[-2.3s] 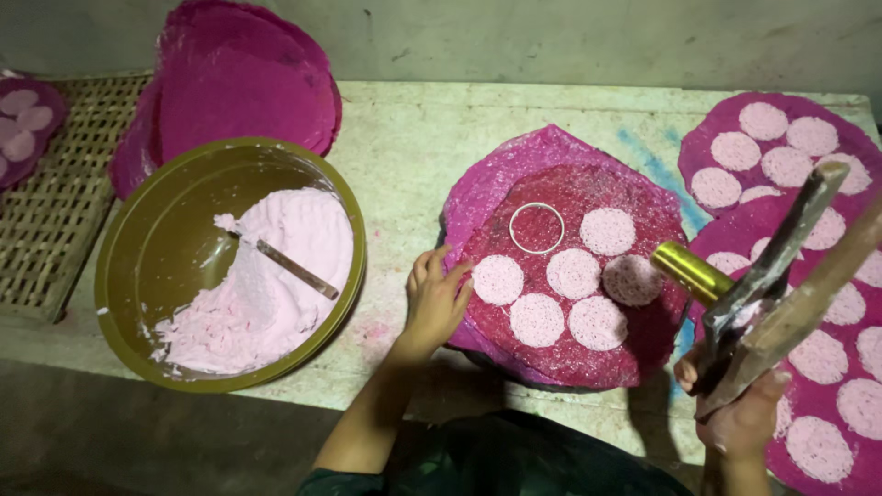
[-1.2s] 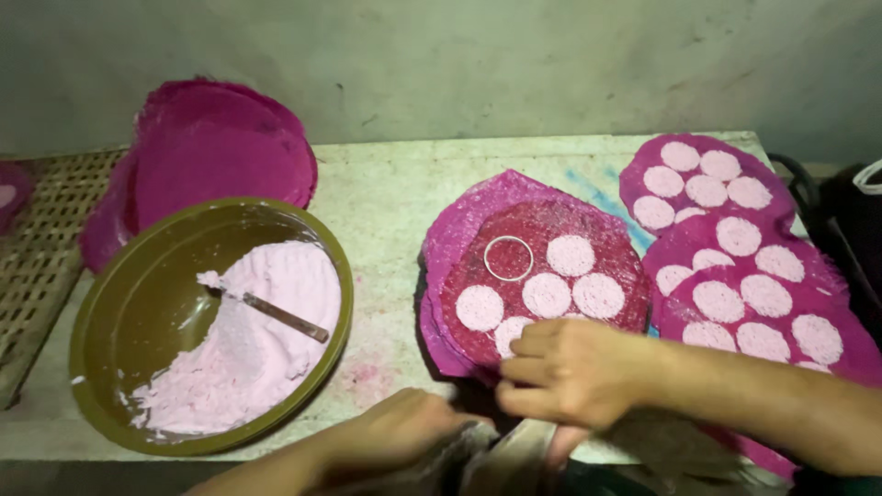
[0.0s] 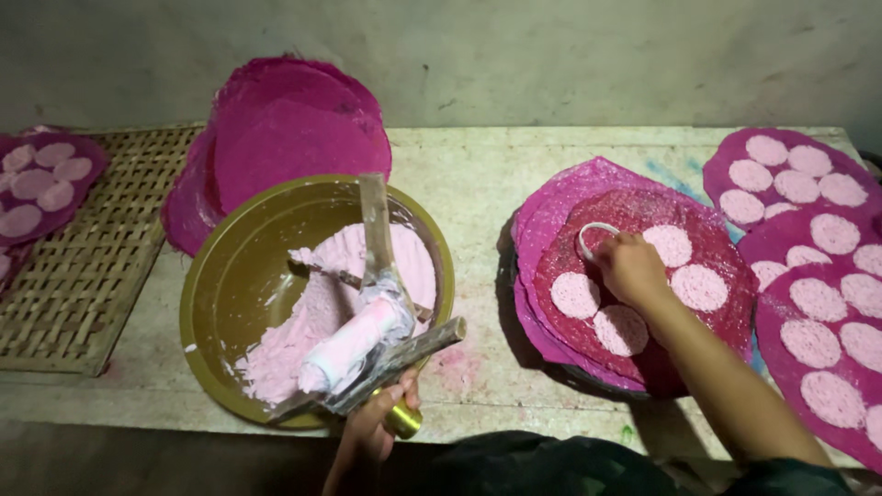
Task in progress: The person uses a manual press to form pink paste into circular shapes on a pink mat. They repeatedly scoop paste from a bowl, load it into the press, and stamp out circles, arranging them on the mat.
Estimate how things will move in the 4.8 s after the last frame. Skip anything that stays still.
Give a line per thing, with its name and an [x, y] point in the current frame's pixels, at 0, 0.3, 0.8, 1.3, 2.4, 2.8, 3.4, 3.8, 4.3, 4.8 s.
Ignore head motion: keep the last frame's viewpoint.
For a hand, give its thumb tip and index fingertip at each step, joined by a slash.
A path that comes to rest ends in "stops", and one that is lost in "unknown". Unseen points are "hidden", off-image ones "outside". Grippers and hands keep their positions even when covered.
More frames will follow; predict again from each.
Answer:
wooden hand press with brass nozzle: [369, 351] [478, 320] [516, 237] [506, 250] [254, 415] [369, 374] [470, 321] [500, 302] [525, 300] [503, 316]
white ring mold: [598, 242] [754, 276] [759, 362] [846, 327] [621, 272] [613, 278] [626, 278] [615, 278] [618, 276] [617, 283]
dark red mesh mat: [642, 282] [642, 282] [651, 277] [687, 247] [414, 270] stops
round black tray covered with pink mats: [627, 278] [627, 278] [638, 273] [677, 245] [396, 282] stops
left hand: [401, 391]/[414, 381] [508, 353]/[514, 337] [533, 253]/[532, 260] [527, 280]/[531, 269] [313, 412]/[315, 398] [416, 376]/[403, 358] [504, 339]/[503, 331] [537, 327]/[536, 320] [552, 333]/[548, 325] [529, 358]/[526, 342]
right hand: [599, 260]/[601, 257] [740, 294]/[760, 261] [745, 352]/[747, 349] [823, 323]/[830, 303] [636, 305]/[613, 280] [620, 285]/[610, 269] [650, 292]/[642, 274] [618, 303]/[611, 296] [621, 278]/[607, 273] [617, 298]/[614, 287]

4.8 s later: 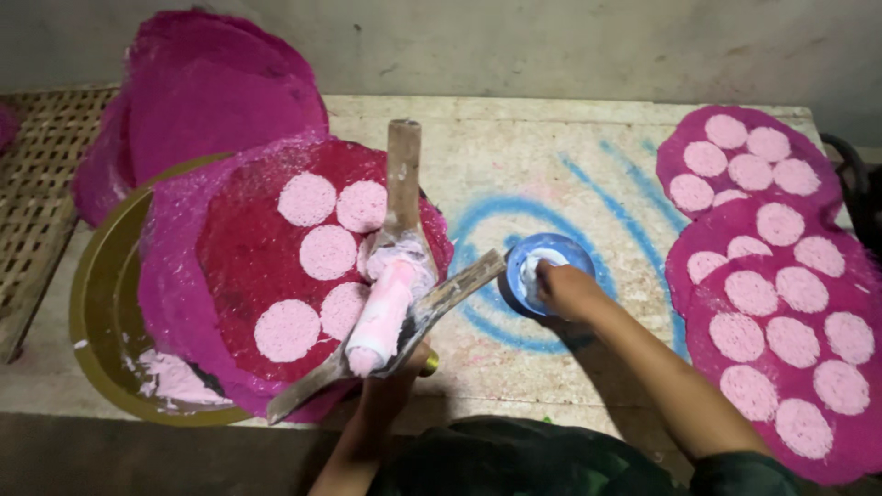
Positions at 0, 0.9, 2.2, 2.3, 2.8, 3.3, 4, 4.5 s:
wooden hand press with brass nozzle: [400, 310] [111, 369] [426, 270] [420, 279] [339, 341] [160, 396] [82, 357] [76, 362]
white ring mold: [542, 273] [502, 197] [682, 265] [674, 270] [528, 253] [479, 272] [433, 289] [433, 289]
dark red mesh mat: [317, 259] [317, 259] [566, 271] [559, 277] [539, 256] stops
round black tray covered with pink mats: [292, 273] [292, 273] [555, 281] [549, 286] [515, 260] stops
narrow wooden spatula: [292, 281] [292, 281] [292, 281] [292, 281] [292, 281] [292, 281] [248, 243] [263, 253]
left hand: [422, 354]/[421, 337] [175, 380]/[165, 353] [446, 291]/[449, 286] [437, 300]/[439, 293] [385, 351]/[380, 327] [220, 399]/[225, 380] [124, 353]/[112, 354] [123, 359]/[114, 356]
right hand: [539, 289]/[538, 277] [472, 221]/[478, 219] [664, 274]/[675, 272] [658, 276]/[667, 275] [539, 288]/[539, 276] [480, 287]/[457, 263] [254, 241]/[256, 232] [262, 261]/[270, 253]

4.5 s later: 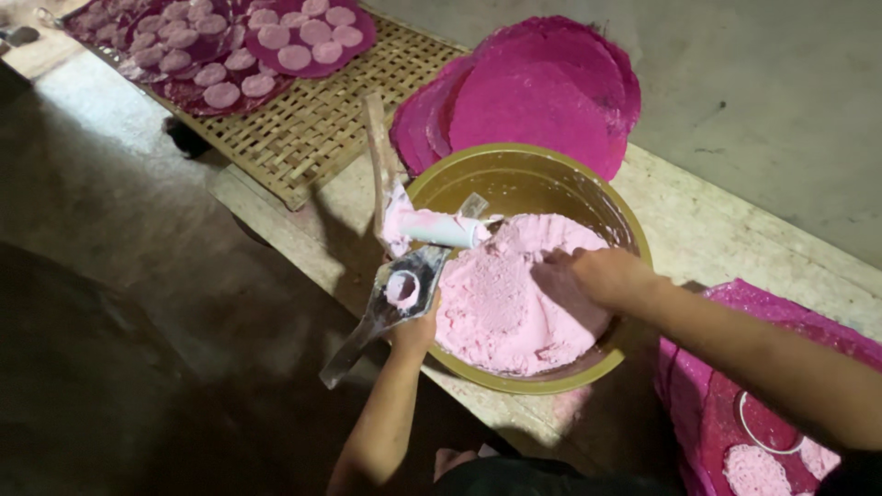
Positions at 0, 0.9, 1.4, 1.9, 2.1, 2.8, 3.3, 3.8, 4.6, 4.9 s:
wooden hand press with brass nozzle: [404, 269] [492, 295] [461, 281] [468, 290] [502, 292] [459, 246] [463, 246] [430, 260] [438, 263] [573, 336]
narrow wooden spatula: [558, 262] [618, 302] [729, 327] [735, 327] [660, 308] [542, 338] [553, 346] [632, 317] [667, 338] [667, 338]
left hand: [435, 288]/[427, 281] [522, 306]/[503, 229] [480, 303]/[482, 283] [482, 303]/[466, 251] [511, 302]/[499, 249] [495, 291]/[455, 228] [468, 243]/[416, 206] [449, 272]/[405, 239] [456, 278]/[423, 246] [567, 423]/[572, 400]
right hand: [583, 277]/[585, 272] [648, 309]/[620, 306] [668, 345]/[625, 299] [671, 345]/[629, 305] [608, 339]/[586, 309] [560, 357]/[542, 323] [568, 363]/[546, 335] [570, 326]/[552, 309] [613, 395]/[587, 398] [799, 423]/[781, 325]

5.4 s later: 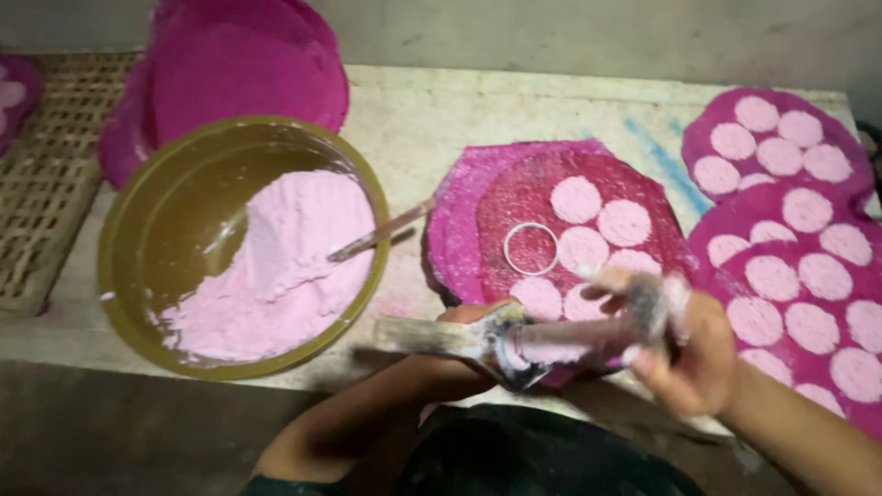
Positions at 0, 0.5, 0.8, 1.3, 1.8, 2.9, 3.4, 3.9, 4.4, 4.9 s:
wooden hand press with brass nozzle: [544, 342] [587, 304] [617, 263] [621, 202] [582, 220] [559, 208] [544, 214] [550, 205] [629, 195] [805, 236]
white ring mold: [531, 248] [531, 248] [531, 248] [531, 248] [531, 248] [531, 248] [531, 248] [531, 248] [532, 242] [534, 197]
left hand: [521, 369]/[525, 311] [579, 345]/[595, 288] [514, 212]/[519, 158] [459, 110]/[452, 95] [481, 169]/[489, 139] [463, 157]/[479, 153] [455, 156]/[469, 157] [462, 149]/[474, 148] [538, 251]/[512, 197] [547, 220]/[514, 165]
right hand: [629, 358]/[617, 281] [650, 317]/[634, 241] [715, 289]/[660, 294] [696, 226]/[646, 229] [649, 227]/[629, 260] [595, 213]/[615, 250] [582, 222]/[602, 271] [583, 212]/[599, 246] [690, 250]/[649, 259] [827, 296]/[776, 268]

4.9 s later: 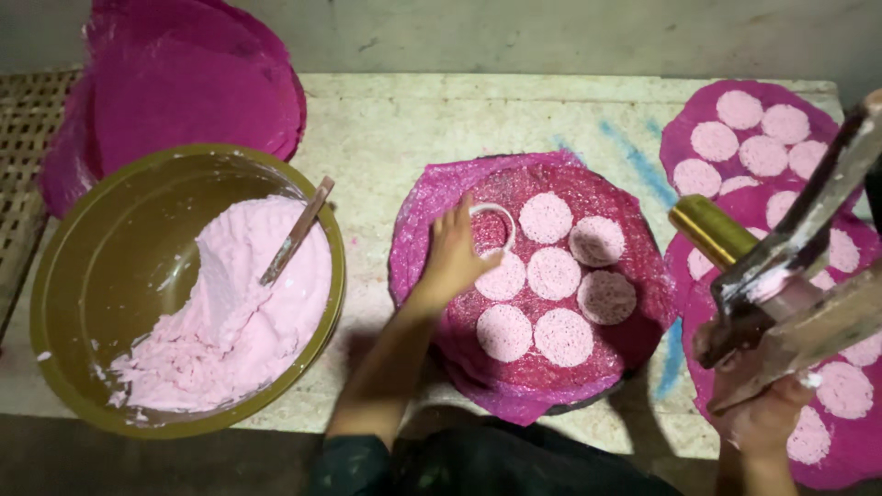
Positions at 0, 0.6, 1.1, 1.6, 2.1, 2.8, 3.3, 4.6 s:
wooden hand press with brass nozzle: [779, 296] [572, 227] [474, 206] [493, 202] [484, 211] [490, 184] [546, 158] [671, 226]
white ring mold: [488, 230] [467, 230] [467, 230] [467, 230] [467, 230] [467, 230] [478, 225] [435, 231]
left hand: [501, 257]/[463, 196] [447, 167]/[477, 151] [349, 158]/[373, 166] [384, 158]/[401, 165] [378, 157]/[397, 166] [377, 133]/[412, 133] [451, 237]/[465, 215] [458, 264]/[406, 194]
right hand: [802, 375]/[747, 328] [620, 264]/[597, 291] [487, 205]/[508, 229] [504, 200]/[528, 212] [503, 203]/[527, 243] [517, 188]/[537, 212] [583, 179]/[575, 217] [687, 277]/[644, 299]

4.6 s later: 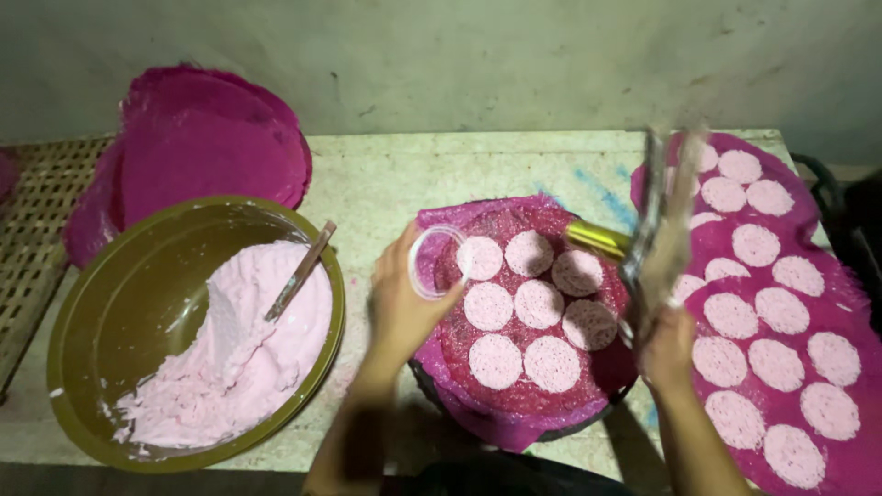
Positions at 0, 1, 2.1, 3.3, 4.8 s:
wooden hand press with brass nozzle: [655, 255] [354, 242] [354, 242] [354, 242] [473, 367]
white ring mold: [440, 262] [402, 402] hidden hidden [471, 309]
dark red mesh mat: [535, 306] [535, 306] [592, 293] [647, 190] [647, 190]
left hand: [461, 292]/[414, 230] [403, 408]/[413, 387] [508, 221]/[500, 193] [407, 330]/[394, 310] [467, 434]/[490, 380]
right hand: [670, 297]/[635, 321] [383, 293]/[384, 272] [738, 276]/[736, 277] [583, 272]/[579, 277] [525, 464]/[530, 406]

